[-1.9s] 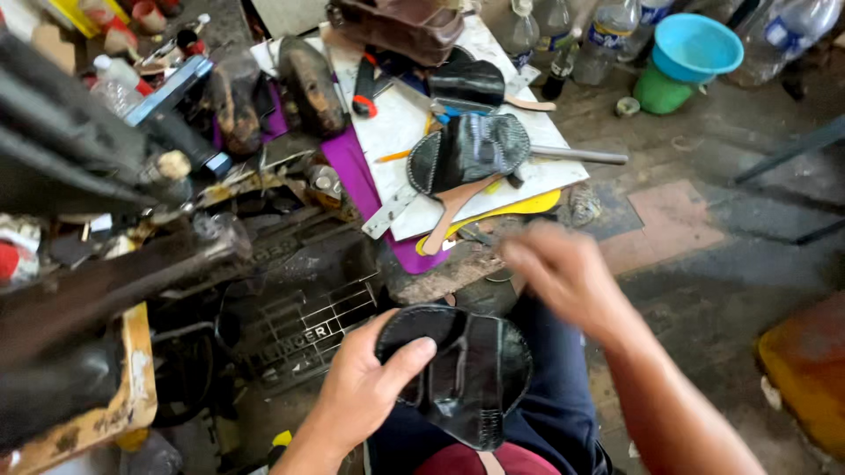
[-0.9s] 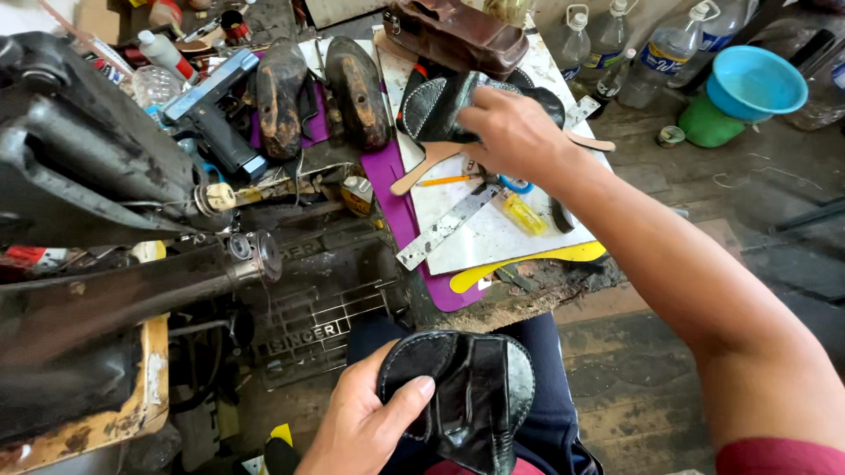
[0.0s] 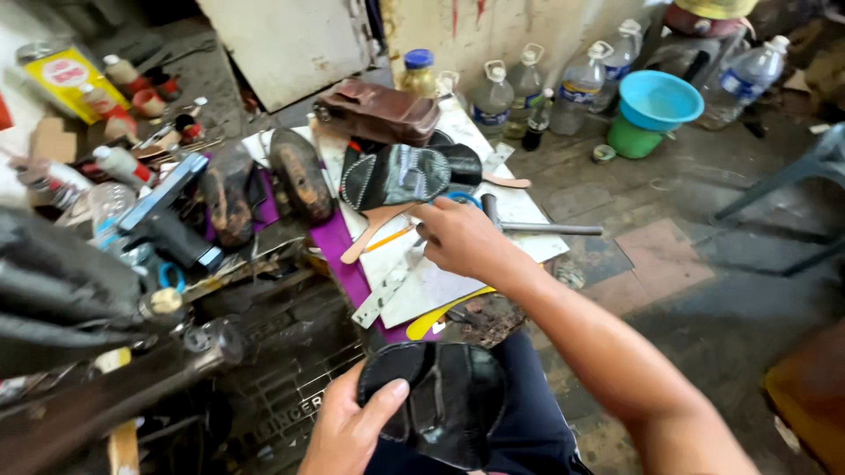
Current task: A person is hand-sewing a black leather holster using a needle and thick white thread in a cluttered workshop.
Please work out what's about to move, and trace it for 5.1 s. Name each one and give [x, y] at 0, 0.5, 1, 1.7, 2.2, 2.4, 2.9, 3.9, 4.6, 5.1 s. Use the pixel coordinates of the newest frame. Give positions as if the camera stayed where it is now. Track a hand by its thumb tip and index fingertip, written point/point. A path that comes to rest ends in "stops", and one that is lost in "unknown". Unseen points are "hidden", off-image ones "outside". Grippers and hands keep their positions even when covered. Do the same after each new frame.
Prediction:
black leather holster with tan tab: [438, 398] [441, 377] [444, 376] [452, 371] [445, 367] [445, 367] [442, 364] [448, 365] stops
wooden-handled sewing awl: hidden [474, 308] [499, 335] [497, 327] [489, 321] stops
left hand: [404, 382]/[417, 365] [412, 355]/[420, 345] [413, 352]/[412, 320] [418, 332]/[423, 327] [406, 332]/[415, 324] [405, 330]/[412, 321] [407, 328]/[413, 320] [419, 333]/[418, 325] stops
right hand: [442, 238]/[424, 225] [462, 312]/[457, 317] [480, 376]/[465, 351] [478, 370]/[467, 346] [478, 360]/[468, 339] stops

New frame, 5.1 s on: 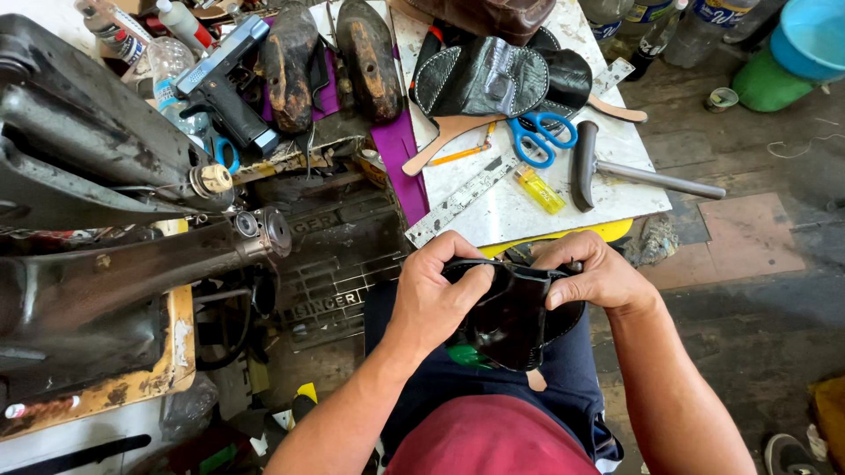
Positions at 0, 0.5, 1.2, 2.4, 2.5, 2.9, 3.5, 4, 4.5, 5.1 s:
black leather holster with tan tab: [510, 311] [511, 312] [511, 312] [506, 309] [506, 307] [502, 304] [487, 295] [469, 302] [473, 305] [479, 307]
wooden-handled sewing awl: [568, 268] [569, 269] [568, 269] [571, 270] [572, 268] [567, 264] [560, 252] [537, 300] stops
left hand: [485, 270]/[485, 262] [484, 268]/[486, 261] [492, 270]/[487, 263] [486, 290]/[480, 293] [488, 286]/[482, 285] [481, 282]/[474, 284] [461, 292]/[462, 305] [450, 306]/[443, 323] [459, 302]/[460, 313] [464, 307]/[465, 315]
right hand: [544, 309]/[535, 286] [545, 311]/[533, 287] [545, 312]/[532, 288] [551, 296]/[534, 278] [551, 293]/[536, 279] [546, 283]/[538, 277] [539, 264]/[533, 247] [516, 320]/[520, 282] [510, 310]/[516, 275] [513, 311]/[517, 283]

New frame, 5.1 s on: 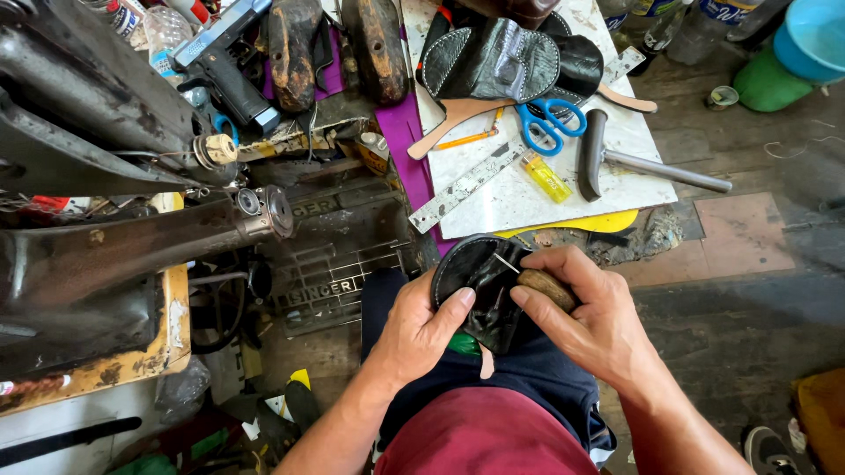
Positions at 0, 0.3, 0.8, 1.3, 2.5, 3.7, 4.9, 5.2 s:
black leather holster with tan tab: [483, 288] [487, 291] [503, 317] [499, 323] [462, 348] [474, 370] outside [496, 444]
wooden-handled sewing awl: [541, 285] [548, 285] [549, 304] [532, 307] hidden hidden [511, 445] [536, 392]
left hand: [468, 287]/[468, 297] [480, 292]/[478, 296] [492, 327]/[509, 275] [500, 349]/[510, 292] [459, 357]/[471, 302] [468, 395]/[472, 360] outside outside/[502, 443]
right hand: [518, 292]/[523, 265] [527, 294]/[531, 267] [533, 317]/[556, 301] [520, 318]/[557, 336] [490, 346]/[492, 333] [504, 363]/[520, 388] [483, 450]/[508, 459] [505, 390]/[530, 410]

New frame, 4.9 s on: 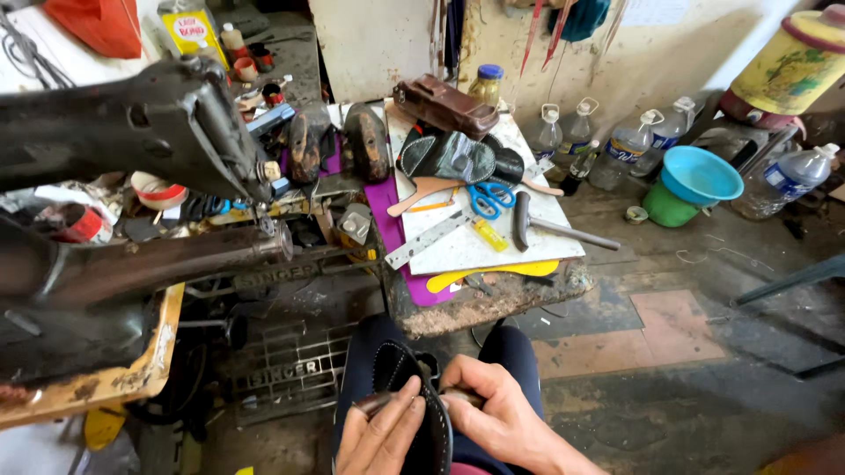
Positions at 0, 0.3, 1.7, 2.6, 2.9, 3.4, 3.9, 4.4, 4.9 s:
black leather holster with tan tab: [420, 406] [445, 370] [416, 299] [385, 384] [392, 378] [383, 358] [372, 371] [379, 373] [381, 369]
wooden-handled sewing awl: [459, 396] [477, 346] [457, 299] [406, 378] [414, 363] [407, 335] [389, 345] [399, 353] [402, 351]
left hand: [425, 428]/[423, 395] [442, 372]/[447, 344] [404, 293]/[415, 271] [394, 420]/[379, 391] [395, 402]/[383, 371] [399, 378]/[372, 342] [371, 420]/[342, 357] outside outside
right hand: [438, 400]/[457, 409] [454, 346]/[473, 364] [480, 300]/[472, 294] [392, 391]/[391, 379] [402, 372]/[400, 359] [392, 343]/[391, 331] [381, 358]/[371, 344] [390, 363]/[384, 340] [396, 362]/[391, 340]

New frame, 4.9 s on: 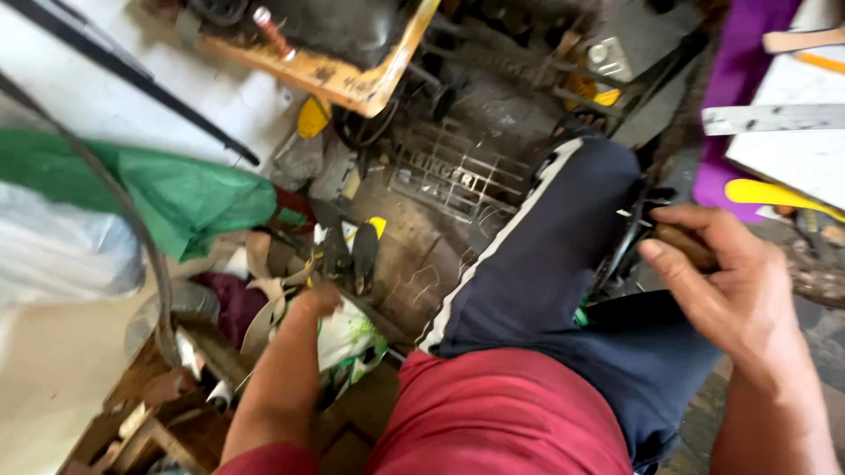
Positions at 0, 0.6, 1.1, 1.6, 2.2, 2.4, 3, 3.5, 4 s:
black leather holster with tan tab: [626, 244] [683, 264] stops
wooden-handled sewing awl: [681, 244] [706, 245] [732, 246] stops
thick white thread: hidden outside outside [702, 249] [589, 334] [724, 406] [641, 127] [803, 340] [650, 208]
left hand: [341, 314]/[336, 321] outside [498, 87]/[535, 71] [352, 142]/[354, 147] outside outside [381, 274]/[369, 260] [748, 282]/[830, 196] [452, 149]/[453, 158]
right hand: [651, 249]/[662, 218] outside/[808, 132] unknown

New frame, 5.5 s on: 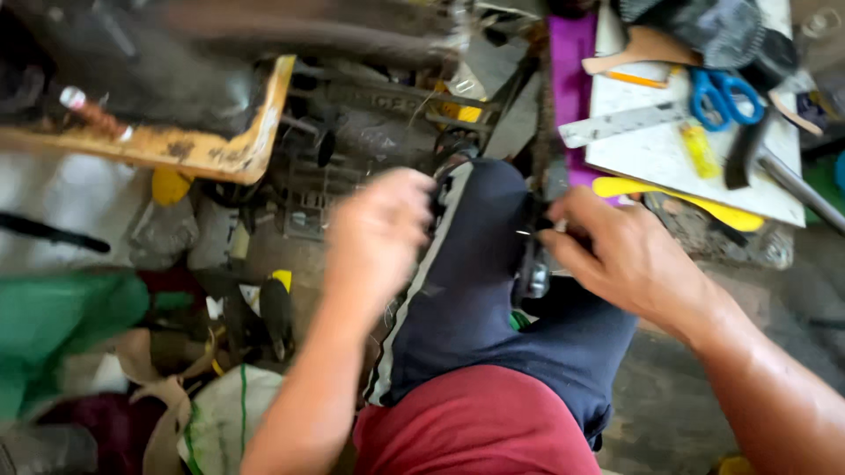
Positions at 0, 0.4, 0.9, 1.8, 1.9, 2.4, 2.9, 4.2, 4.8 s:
black leather holster with tan tab: [533, 257] [512, 252] [535, 262] [577, 263] [575, 260] [578, 266] hidden [597, 278] [535, 259]
wooden-handled sewing awl: [568, 235] [560, 241] [563, 251] [800, 351] [755, 321] [555, 291] hidden [689, 112] [635, 279]
thick white thread: [396, 297] [407, 271] [415, 284] [620, 294] [552, 246] [565, 254] [700, 310] [603, 233] [576, 292]
left hand: [407, 199]/[425, 183] [500, 242]/[512, 221] [508, 253]/[525, 242] [559, 270]/[541, 236] [554, 274]/[538, 238] [555, 276]/[539, 239] [601, 266]/[622, 228] [586, 364]/[616, 368] [490, 277]/[492, 223]
right hand: [547, 240]/[557, 221] [548, 250]/[554, 240] [544, 247]/[562, 252] [835, 324]/[830, 321] [761, 302]/[768, 302] [577, 284]/[576, 271] outside [651, 121]/[670, 129] [638, 285]/[638, 269]

